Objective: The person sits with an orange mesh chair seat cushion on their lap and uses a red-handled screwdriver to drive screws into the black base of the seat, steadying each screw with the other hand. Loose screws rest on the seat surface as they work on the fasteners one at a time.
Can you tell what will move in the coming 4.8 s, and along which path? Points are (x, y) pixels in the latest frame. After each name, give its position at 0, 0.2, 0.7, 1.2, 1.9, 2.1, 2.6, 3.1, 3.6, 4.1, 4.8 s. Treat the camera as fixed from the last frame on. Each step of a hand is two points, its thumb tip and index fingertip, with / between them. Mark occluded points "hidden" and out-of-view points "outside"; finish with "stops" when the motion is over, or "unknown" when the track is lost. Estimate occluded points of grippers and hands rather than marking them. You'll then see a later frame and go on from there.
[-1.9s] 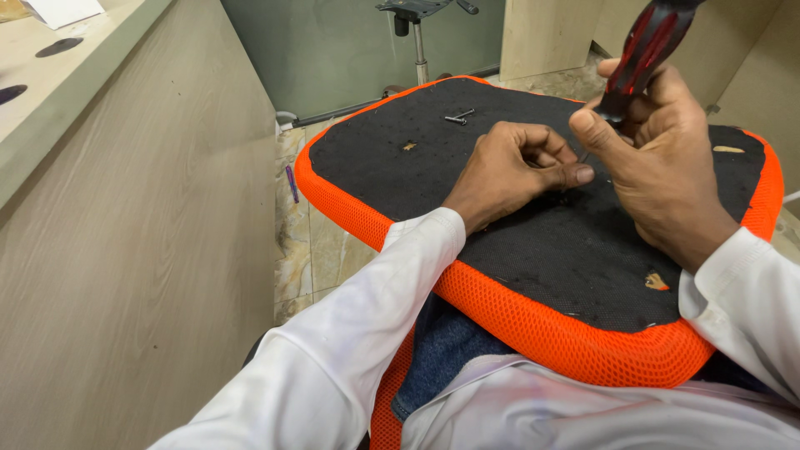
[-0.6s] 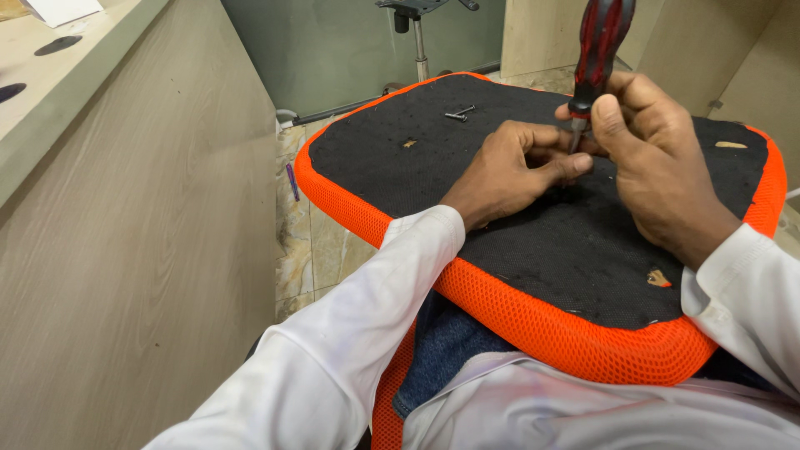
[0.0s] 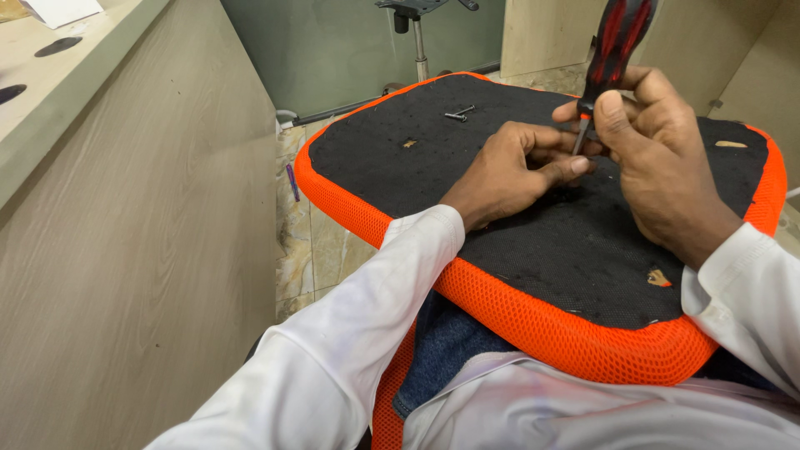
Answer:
left hand: (590, 167)/(592, 150) (588, 173)/(577, 161) (592, 175)/(581, 167) (586, 174)/(588, 158) (578, 167)/(584, 151) (577, 179)/(569, 167) (579, 182)/(570, 169) (583, 171)/(582, 155) (585, 171)/(586, 157) (586, 166)/(590, 154) (586, 178)/(578, 174)
right hand: (607, 97)/(591, 87) (600, 98)/(571, 91) (585, 107)/(587, 88) (589, 101)/(584, 86) (593, 98)/(574, 88) (576, 120)/(575, 88) (580, 118)/(579, 90) (584, 111)/(583, 85) (604, 103)/(585, 89) (608, 95)/(584, 88) (588, 108)/(597, 85)

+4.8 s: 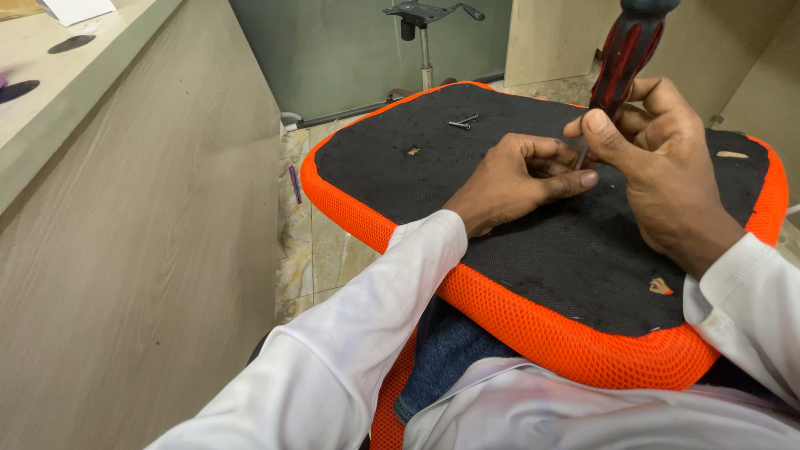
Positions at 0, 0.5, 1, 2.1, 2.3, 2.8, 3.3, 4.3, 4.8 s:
red and black screwdriver: (611, 87) (609, 85) (608, 85) (601, 83) (598, 85) (590, 86) (609, 89) stops
left hand: (590, 186)/(582, 181) (582, 184)/(586, 172) (589, 186)/(575, 179) (585, 169)/(584, 162) (581, 171)/(581, 160) (595, 171)/(600, 165) (590, 182)/(575, 181) (595, 175)/(601, 159) (593, 182)/(578, 176)
right hand: (594, 117)/(602, 95) (592, 118)/(600, 96) (580, 128)/(590, 102) (593, 119)/(592, 84) (587, 115)/(578, 93) (588, 123)/(572, 106) (590, 116)/(591, 95) (591, 116)/(580, 103) (592, 115)/(593, 91)

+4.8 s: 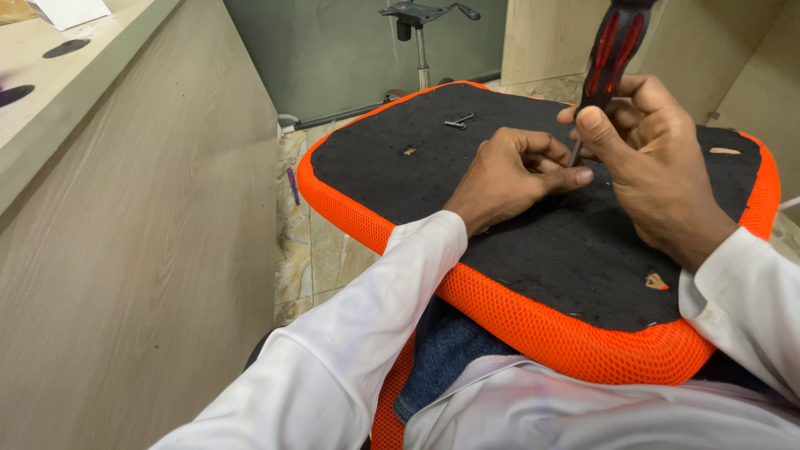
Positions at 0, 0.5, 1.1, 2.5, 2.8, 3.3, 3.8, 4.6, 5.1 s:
left hand: (587, 179)/(573, 173) (585, 180)/(569, 173) (584, 174)/(574, 167) (581, 181)/(575, 164) (587, 168)/(592, 150) (584, 174)/(578, 158) (582, 176)/(570, 168) (590, 167)/(591, 152) (588, 174)/(575, 168)
right hand: (585, 112)/(586, 88) (588, 109)/(599, 87) (593, 103)/(595, 88) (593, 108)/(569, 105) (607, 98)/(589, 92) (593, 108)/(600, 87) (579, 116)/(586, 82) (590, 112)/(589, 90) (585, 114)/(589, 88)

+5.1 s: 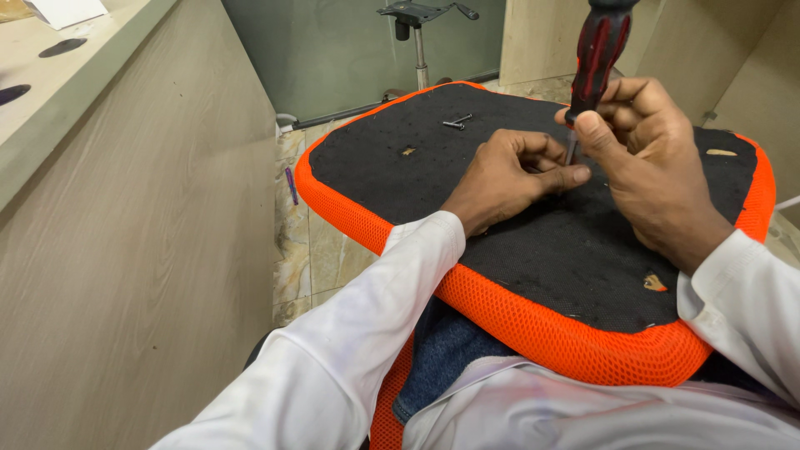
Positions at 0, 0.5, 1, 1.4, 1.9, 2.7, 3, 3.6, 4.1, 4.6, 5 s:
left hand: (586, 176)/(573, 170) (583, 179)/(567, 170) (585, 176)/(573, 171) (578, 168)/(580, 156) (578, 166)/(584, 151) (578, 163)/(577, 152) (583, 167)/(575, 159) (584, 170)/(574, 168) (588, 170)/(567, 169) (585, 171)/(572, 169) (582, 163)/(581, 156)
right hand: (582, 117)/(586, 91) (582, 119)/(592, 82) (577, 125)/(564, 94) (602, 105)/(569, 92) (594, 111)/(569, 89) (590, 108)/(564, 95) (580, 121)/(571, 93) (578, 123)/(576, 90) (580, 122)/(562, 106) (579, 119)/(568, 92) (608, 100)/(582, 81)

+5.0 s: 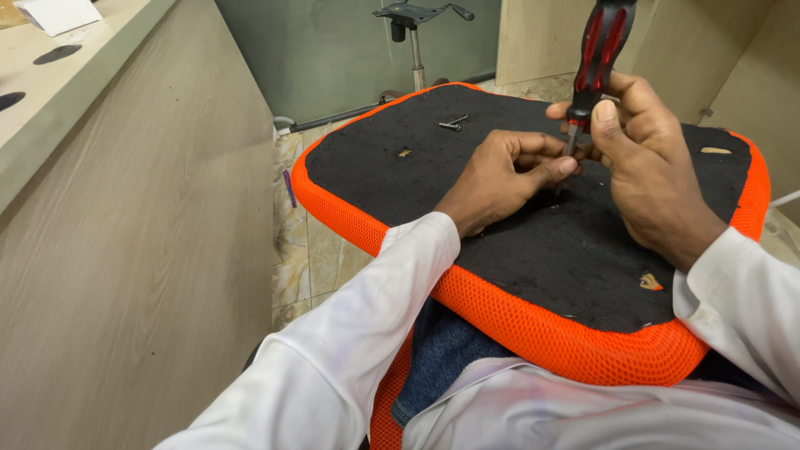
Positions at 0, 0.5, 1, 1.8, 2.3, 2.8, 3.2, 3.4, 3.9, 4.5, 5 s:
red and black screwdriver: (589, 85) (590, 84) (588, 86) (571, 86) (577, 85) (580, 86) (586, 85) (594, 85) (587, 87) (591, 87) (581, 85)
left hand: (576, 163)/(575, 156) (582, 168)/(579, 157) (583, 174)/(571, 168) (580, 170)/(580, 163) (587, 168)/(584, 156) (581, 179)/(569, 174) (579, 180)/(563, 177) (582, 174)/(578, 161) (579, 179)/(564, 176) (586, 182)/(557, 185) (578, 179)/(563, 174)
right hand: (601, 100)/(576, 81) (596, 104)/(581, 86) (584, 112)/(580, 91) (584, 109)/(547, 105) (590, 115)/(564, 102) (575, 118)/(583, 89) (571, 121)/(582, 80) (584, 111)/(577, 89) (577, 121)/(581, 93) (566, 129)/(592, 94) (576, 124)/(573, 91)

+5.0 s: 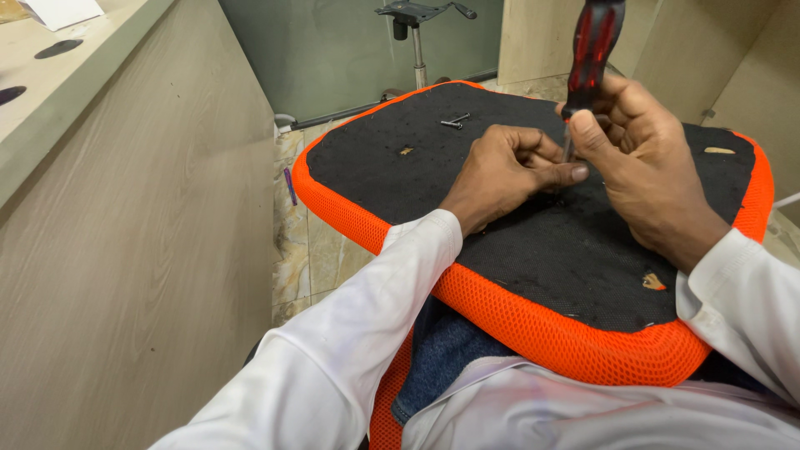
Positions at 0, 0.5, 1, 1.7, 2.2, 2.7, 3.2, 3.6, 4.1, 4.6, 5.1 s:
red and black screwdriver: (585, 82) (574, 83) (577, 85) (579, 86) (577, 84) (575, 84) (580, 84) (602, 85) (592, 85) (578, 84) (582, 83)
left hand: (581, 177)/(565, 173) (582, 168)/(574, 167) (580, 170)/(579, 168) (581, 173)/(573, 167) (580, 170)/(570, 161) (588, 167)/(581, 177) (586, 168)/(577, 166) (585, 181)/(565, 180) (577, 174)/(565, 167) (580, 166)/(577, 161) (580, 166)/(585, 160)
right hand: (580, 122)/(577, 88) (584, 110)/(568, 94) (589, 112)/(576, 87) (584, 116)/(568, 94) (589, 109)/(563, 97) (591, 111)/(583, 101) (584, 114)/(589, 84) (576, 119)/(575, 96) (581, 120)/(573, 94) (587, 112)/(562, 94) (600, 106)/(580, 94)

